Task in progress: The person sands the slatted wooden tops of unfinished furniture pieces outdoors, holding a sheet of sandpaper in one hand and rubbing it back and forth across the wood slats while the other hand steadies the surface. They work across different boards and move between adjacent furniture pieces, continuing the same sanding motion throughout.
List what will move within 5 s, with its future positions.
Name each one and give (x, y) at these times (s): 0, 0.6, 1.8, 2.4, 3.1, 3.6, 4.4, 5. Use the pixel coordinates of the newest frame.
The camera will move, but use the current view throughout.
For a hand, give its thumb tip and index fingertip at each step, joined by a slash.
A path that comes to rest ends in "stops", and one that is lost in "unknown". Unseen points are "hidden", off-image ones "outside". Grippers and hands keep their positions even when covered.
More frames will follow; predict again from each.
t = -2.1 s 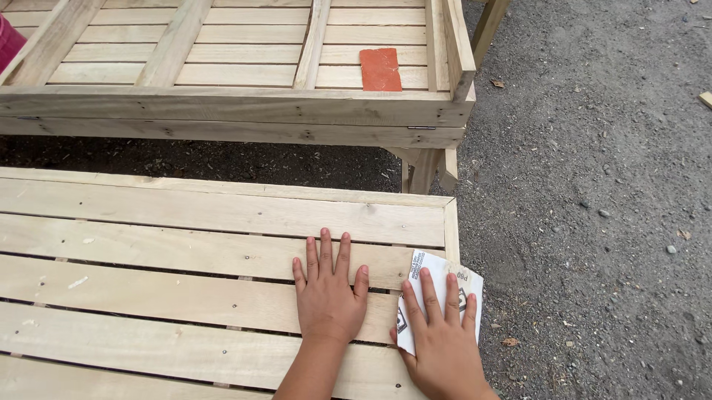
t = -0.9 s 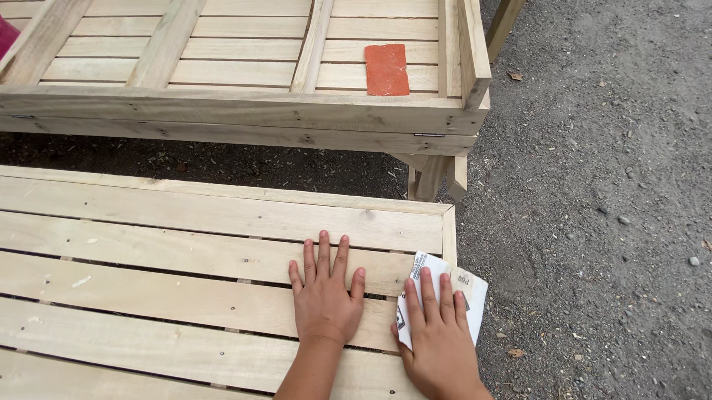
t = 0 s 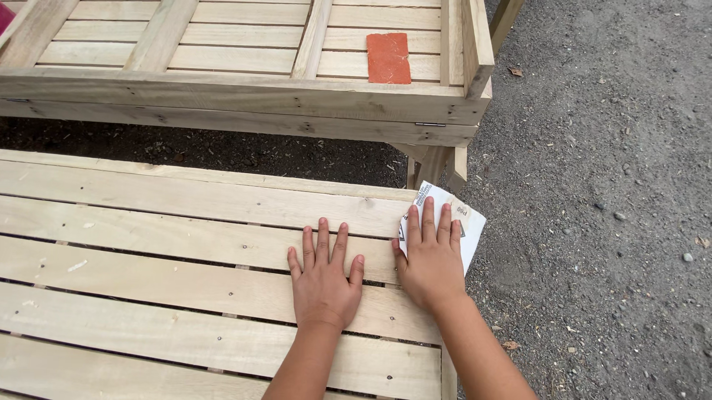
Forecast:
orange sandpaper sheet with white printed back: (442, 227) (439, 214) (432, 234) (428, 235) (440, 238) (440, 374) (447, 349) (446, 357)
left hand: (360, 256)/(343, 222) (359, 258)/(343, 224) (356, 258)/(340, 224) (357, 256)/(339, 224) (364, 259)/(346, 226) (370, 258)/(354, 225) (365, 331)/(353, 289) (365, 325)/(355, 283)
right hand: (394, 241)/(416, 205) (399, 231)/(420, 195) (388, 258)/(404, 220) (397, 260)/(415, 223) (399, 256)/(420, 221) (390, 395)/(399, 351) (402, 369)/(419, 328) (397, 379)/(414, 334)

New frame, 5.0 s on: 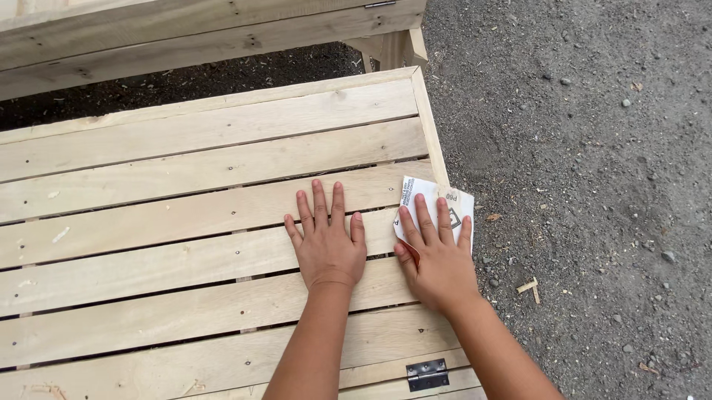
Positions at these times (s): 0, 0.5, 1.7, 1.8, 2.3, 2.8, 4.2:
orange sandpaper sheet with white printed back: (434, 216) (437, 252) (434, 284) (442, 300) (435, 213) (420, 161) (469, 303)
right hand: (397, 247)/(402, 208) (403, 283)/(406, 242) (401, 322)/(410, 272) (409, 339)/(414, 293) (410, 245)/(424, 205) (390, 183)/(410, 145) (442, 337)/(448, 292)

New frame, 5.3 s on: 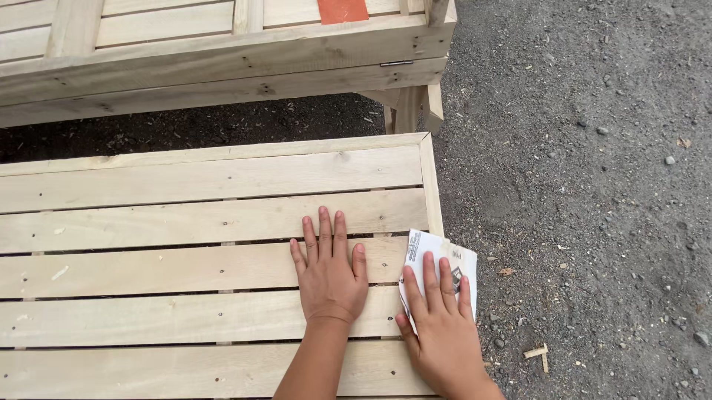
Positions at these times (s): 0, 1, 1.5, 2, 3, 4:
orange sandpaper sheet with white printed back: (438, 277) (424, 229) (422, 362) (442, 386) (448, 384) (430, 245)
left hand: (360, 241)/(337, 209) (364, 245)/(342, 209) (356, 278)/(342, 239) (352, 293)/(339, 253) stops
right hand: (393, 306)/(404, 257) (376, 248)/(387, 204) outside/(389, 346) outside/(406, 356) outside/(414, 353) (371, 255)/(391, 206)

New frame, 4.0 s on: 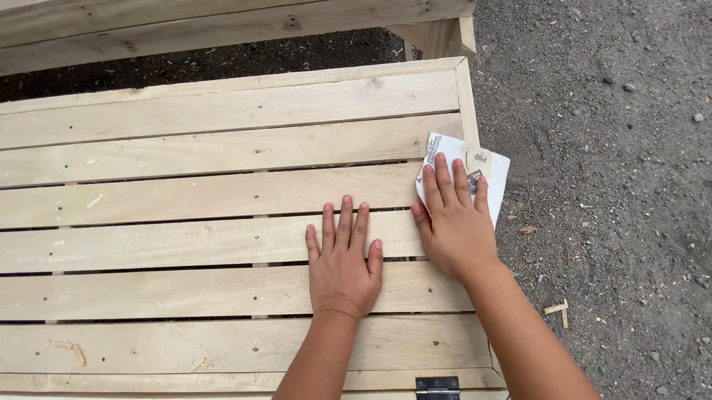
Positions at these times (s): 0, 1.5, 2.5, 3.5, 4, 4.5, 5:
orange sandpaper sheet with white printed back: (463, 179) (459, 133) (487, 321) (497, 337) (485, 320) (475, 262) (475, 287)
right hand: (401, 191)/(421, 142) (405, 143)/(425, 98) (444, 356)/(444, 308) (453, 369)/(455, 319) (441, 350)/(441, 301) (427, 289)/(429, 242) (426, 313)/(419, 268)

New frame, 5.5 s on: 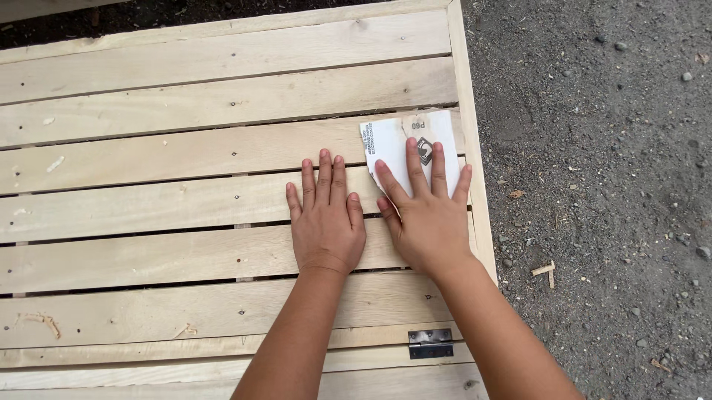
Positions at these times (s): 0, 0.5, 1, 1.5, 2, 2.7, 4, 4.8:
orange sandpaper sheet with white printed back: (411, 157) (408, 109) (384, 164) (375, 138) (393, 123) (392, 186) (429, 204) (433, 105)
left hand: (358, 191)/(339, 151) (310, 195)/(284, 159) (314, 199)/(289, 163) (328, 193)/(295, 146) (380, 186)/(377, 167) (311, 199)/(280, 166) (329, 178)/(302, 141) (327, 177)/(301, 141)
right hand: (373, 193)/(372, 152) (357, 127)/(373, 82) (342, 195)/(339, 158) (440, 120)/(400, 111) (416, 172)/(397, 114) (355, 224)/(360, 173) (376, 224)/(377, 182) (375, 104)/(386, 64)

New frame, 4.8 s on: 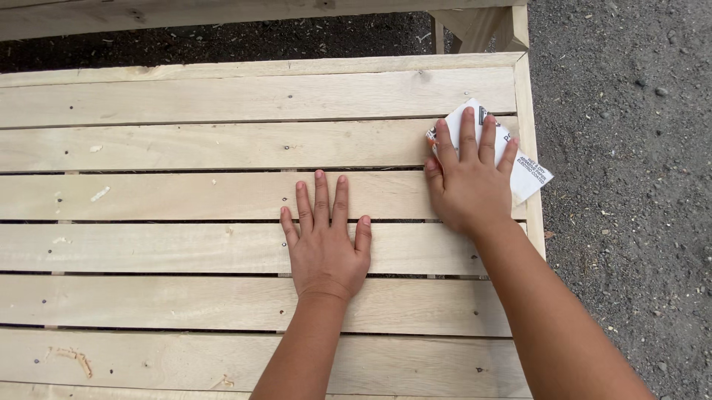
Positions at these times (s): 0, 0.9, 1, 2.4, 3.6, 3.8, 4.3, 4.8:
orange sandpaper sheet with white printed back: (485, 156) (494, 198) (492, 282) (478, 241) (461, 285) (492, 185) (505, 271) (464, 275)
left hand: (366, 216)/(342, 176) (362, 213)/(339, 174) (363, 214)/(338, 174) (360, 211)/(328, 172) (369, 225)/(341, 181) (368, 227)/(342, 183) (367, 231)/(336, 187) (372, 226)/(340, 183)
right hand: (424, 149)/(438, 107) (435, 202)/(446, 158) (433, 286)/(440, 240) (417, 251)/(428, 201) (399, 285)/(422, 241) (434, 175)/(456, 135) (450, 267)/(469, 226) (409, 277)/(430, 229)

